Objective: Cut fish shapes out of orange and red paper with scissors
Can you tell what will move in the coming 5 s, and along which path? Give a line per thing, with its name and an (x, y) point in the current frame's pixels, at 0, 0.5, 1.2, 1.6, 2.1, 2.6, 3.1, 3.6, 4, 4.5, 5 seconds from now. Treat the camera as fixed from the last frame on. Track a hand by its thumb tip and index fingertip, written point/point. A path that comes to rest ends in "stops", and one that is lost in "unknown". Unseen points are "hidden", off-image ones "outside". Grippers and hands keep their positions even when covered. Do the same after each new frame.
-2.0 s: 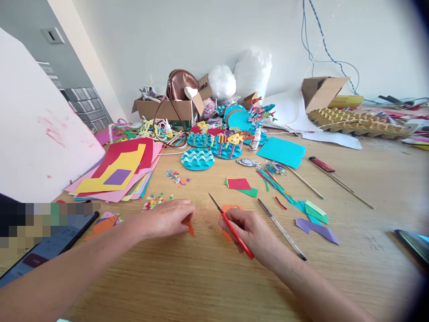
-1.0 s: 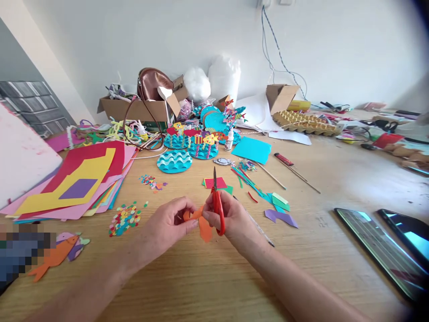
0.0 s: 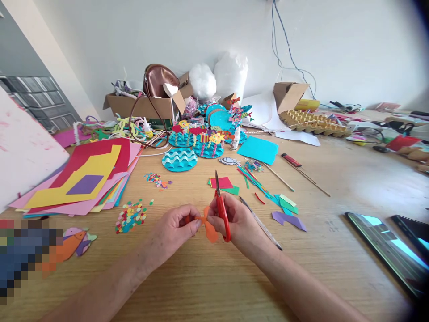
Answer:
red-handled scissors: (222, 209) (225, 228) (222, 232) (222, 233) (221, 233) (222, 234) (226, 227) (221, 214) (224, 211) (220, 221) (219, 232)
small orange paper piece: (204, 216) (187, 206) (190, 209) (190, 211) (190, 211) (190, 212) (189, 206) (201, 218) (198, 217) (189, 213) (180, 204)
left hand: (203, 222)/(198, 228) (188, 206)/(184, 211) (192, 210)/(186, 215) (192, 211)/(187, 215) (192, 210)/(188, 214) (192, 210)/(187, 215) (189, 207)/(186, 213) (190, 216)/(203, 221) (190, 219)/(201, 202) (198, 215)/(196, 218) (189, 205)/(187, 209)
right hand: (205, 218)/(213, 212) (213, 220)/(225, 233) (208, 225)/(223, 238) (208, 226)/(224, 238) (209, 226)/(225, 239) (212, 227)/(226, 239) (210, 226)/(222, 239) (204, 220)/(208, 219) (207, 220)/(213, 212) (205, 219)/(214, 226) (203, 224)/(220, 236)

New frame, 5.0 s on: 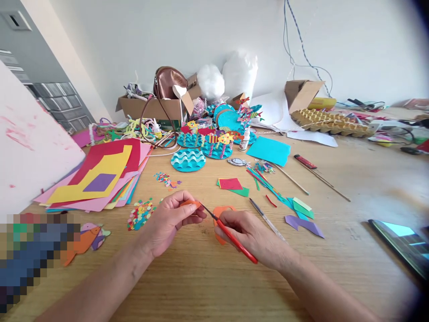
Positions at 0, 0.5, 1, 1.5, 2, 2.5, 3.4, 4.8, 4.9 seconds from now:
red-handled scissors: (230, 234) (231, 236) (230, 236) (231, 235) (229, 232) (232, 219) (232, 212) (227, 239) (227, 239)
small orange paper piece: (191, 204) (193, 207) (192, 208) (194, 207) (194, 201) (200, 206) (213, 223) (199, 216) (198, 216)
left hand: (200, 205)/(198, 209) (202, 209)/(200, 212) (201, 211)/(199, 214) (198, 209)/(197, 212) (197, 203)/(195, 207) (201, 207)/(201, 212) (215, 229)/(212, 236) (199, 209)/(200, 218) (200, 208)/(201, 219)
right hand: (214, 225)/(231, 239) (213, 230)/(232, 242) (215, 230)/(232, 243) (214, 230)/(229, 244) (214, 223)/(229, 239) (215, 217)/(225, 225) (215, 220)/(223, 216) (211, 232)/(226, 246) (212, 232)/(227, 246)

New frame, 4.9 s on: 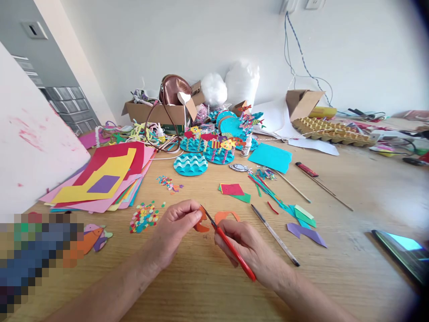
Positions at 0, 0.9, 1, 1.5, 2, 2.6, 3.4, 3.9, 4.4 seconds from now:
red-handled scissors: (229, 244) (231, 243) (233, 239) (229, 230) (232, 224) (227, 243) (227, 245) (230, 240) (233, 220)
small orange paper piece: (201, 220) (200, 219) (200, 218) (209, 243) (208, 224) (192, 204) (193, 207) (193, 205) (208, 222)
left hand: (203, 212)/(203, 223) (203, 213)/(203, 222) (204, 216)/(203, 223) (209, 253)/(206, 253) (217, 232)/(212, 239) (201, 208)/(203, 212) (203, 210)/(205, 214) (200, 209)/(204, 215) (213, 227)/(215, 236)
right hand: (214, 237)/(229, 252) (214, 235)/(229, 250) (216, 230)/(229, 247) (216, 243)/(220, 236) (215, 233)/(221, 227) (214, 234)/(226, 249) (211, 233)/(228, 250) (212, 230)/(226, 245) (216, 229)/(225, 223)

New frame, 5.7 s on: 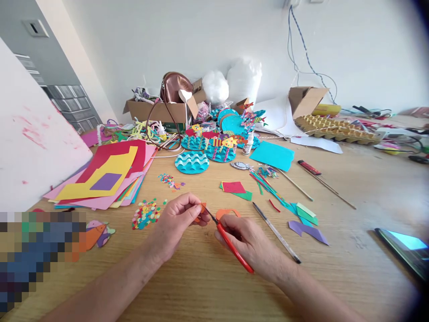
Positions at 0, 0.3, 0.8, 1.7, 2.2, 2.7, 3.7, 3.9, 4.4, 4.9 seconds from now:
red-handled scissors: (229, 241) (229, 242) (227, 242) (224, 248) (221, 246) (223, 238) (236, 214) stops
small orange paper piece: (202, 210) (203, 211) (199, 218) (188, 234) (188, 234) (188, 234) (209, 230) (221, 231) (224, 226) (222, 220)
left hand: (204, 206)/(205, 212) (205, 207)/(206, 214) (204, 207)/(206, 210) (191, 192)/(188, 199) (181, 183)/(180, 179) (177, 193)/(180, 195) (209, 222)/(205, 220) (219, 226)/(215, 220) (223, 222)/(219, 219) (221, 221)/(218, 226)
right hand: (216, 230)/(231, 243) (218, 231)/(232, 243) (217, 231)/(230, 245) (219, 239)/(229, 252) (219, 239)/(225, 252) (221, 229)/(228, 241) (220, 226)/(226, 220) (220, 227)/(228, 221) (222, 220)/(230, 216) (224, 223)/(228, 216)

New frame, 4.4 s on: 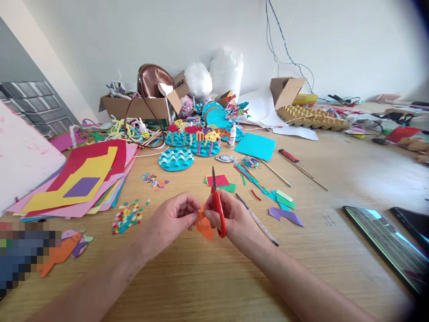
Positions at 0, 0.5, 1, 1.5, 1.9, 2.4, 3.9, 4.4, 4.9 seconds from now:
red-handled scissors: (217, 206) (216, 208) (217, 206) (217, 205) (219, 205) (217, 220) (207, 237) (212, 212) (219, 206)
small orange paper piece: (202, 221) (201, 215) (196, 211) (196, 209) (199, 214) (183, 200) (174, 215) (194, 222) (200, 214)
left hand: (202, 217)/(198, 214) (200, 216)/(199, 221) (195, 209)/(192, 216) (192, 210)/(194, 214) (191, 213)/(198, 211) (179, 204)/(178, 214) (179, 214)/(177, 222) (199, 230)/(196, 231) (204, 219)/(204, 228)
right hand: (200, 215)/(209, 210) (204, 218)/(207, 210) (201, 210)/(209, 209) (203, 203)/(209, 209) (201, 212)/(209, 206) (203, 212)/(215, 225) (191, 234)/(210, 245) (193, 225)/(203, 218) (201, 212)/(209, 208)

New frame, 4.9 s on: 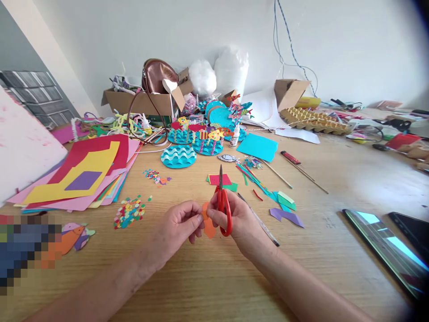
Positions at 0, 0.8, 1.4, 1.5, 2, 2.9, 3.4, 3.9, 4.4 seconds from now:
red-handled scissors: (223, 204) (213, 232) stops
small orange paper piece: (205, 212) (189, 197) (191, 199) (191, 199) (189, 200) (186, 201) (187, 199) (190, 203) (186, 202)
left hand: (209, 217)/(208, 226) (190, 199)/(192, 203) (190, 202)/(194, 207) (190, 201)/(193, 206) (188, 202)/(190, 206) (186, 199)/(184, 203) (186, 199)/(186, 206) (189, 204)/(188, 212) (186, 202)/(185, 209)
right hand: (206, 209)/(213, 206) (197, 221)/(208, 230) (197, 221)/(212, 233) (197, 221)/(213, 233) (198, 223)/(213, 235) (198, 226)/(215, 237) stops

